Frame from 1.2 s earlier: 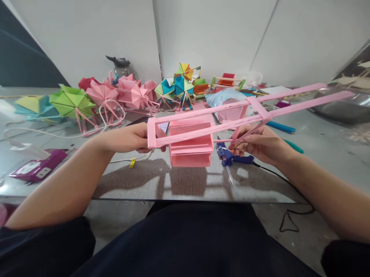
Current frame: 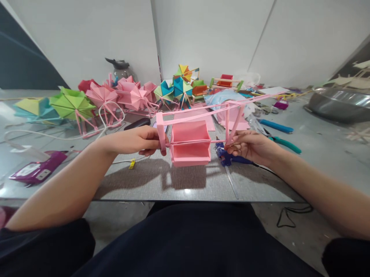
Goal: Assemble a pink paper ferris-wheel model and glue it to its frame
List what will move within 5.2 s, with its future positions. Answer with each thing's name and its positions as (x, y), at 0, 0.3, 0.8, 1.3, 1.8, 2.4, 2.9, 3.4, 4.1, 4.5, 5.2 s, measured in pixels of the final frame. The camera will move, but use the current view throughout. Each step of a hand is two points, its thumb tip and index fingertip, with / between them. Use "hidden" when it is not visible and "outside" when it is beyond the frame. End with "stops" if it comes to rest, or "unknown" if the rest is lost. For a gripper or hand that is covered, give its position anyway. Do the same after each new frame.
pink paper ferris-wheel model with frame: (191, 141) (191, 141) (191, 141) (191, 140) (194, 139) (198, 139) (203, 138) (204, 139) (204, 143) (204, 143) (196, 128)
left hand: (166, 144)/(165, 152) (165, 144)/(166, 152) (168, 145)/(166, 151) (166, 146)/(168, 151) (168, 149)/(169, 152) (177, 150)/(176, 152) (181, 150)/(182, 152) (185, 150)/(185, 153) (186, 153)/(185, 156) (184, 154)/(183, 160) (177, 141)/(178, 146)
right hand: (230, 144)/(232, 141) (230, 142)/(231, 139) (226, 141)/(226, 144) (226, 141)/(230, 133) (229, 138)/(234, 137) (231, 134)/(231, 132) (232, 133)/(233, 130) (229, 133)/(230, 130) (227, 134)/(228, 133) (230, 134)/(232, 136) (259, 160)/(253, 145)

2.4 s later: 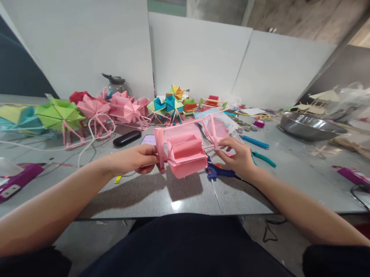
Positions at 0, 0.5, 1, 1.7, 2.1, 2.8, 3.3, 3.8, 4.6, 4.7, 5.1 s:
pink paper ferris-wheel model with frame: (186, 153) (191, 153) (192, 153) (192, 157) (192, 157) (185, 143) stops
left hand: (166, 165)/(166, 166) (170, 164)/(171, 166) (174, 164)/(173, 167) (175, 168)/(174, 170) (173, 168)/(172, 174) (166, 156)/(167, 160) (168, 157)/(167, 162) (168, 155)/(168, 162) (167, 159)/(168, 162) stops
right hand: (216, 149)/(217, 147) (218, 149)/(219, 146) (216, 148)/(216, 145) (214, 149)/(215, 148) (217, 149)/(218, 150) (243, 173)/(238, 159) (230, 161)/(233, 151) (225, 148)/(227, 149) (224, 153)/(222, 150) (223, 153)/(223, 152) (224, 148)/(229, 152)

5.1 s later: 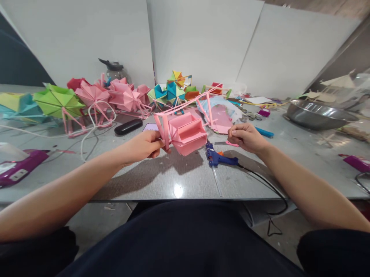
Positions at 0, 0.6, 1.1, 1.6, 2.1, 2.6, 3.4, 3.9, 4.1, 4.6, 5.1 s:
pink paper ferris-wheel model with frame: (187, 132) (187, 136) (189, 137) (189, 138) (189, 137) (190, 139) (190, 137) (186, 131) (186, 130) (189, 132) (192, 135)
right hand: (227, 135)/(232, 139) (225, 138)/(230, 136) (227, 136)/(231, 136) (228, 133)/(227, 133) (224, 131)/(229, 135) (219, 136)/(219, 129) (275, 104)/(255, 126) unknown

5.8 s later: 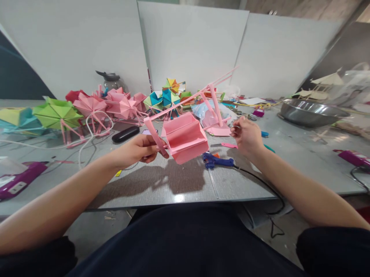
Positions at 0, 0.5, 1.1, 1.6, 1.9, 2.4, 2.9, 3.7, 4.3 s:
right hand: (235, 116)/(239, 124) (218, 134)/(224, 126) (218, 136)/(225, 130) (219, 135)/(232, 122) (219, 133)/(224, 136) (222, 134)/(225, 137) (221, 133)/(228, 137) (222, 133)/(220, 137) (222, 134)/(222, 138)

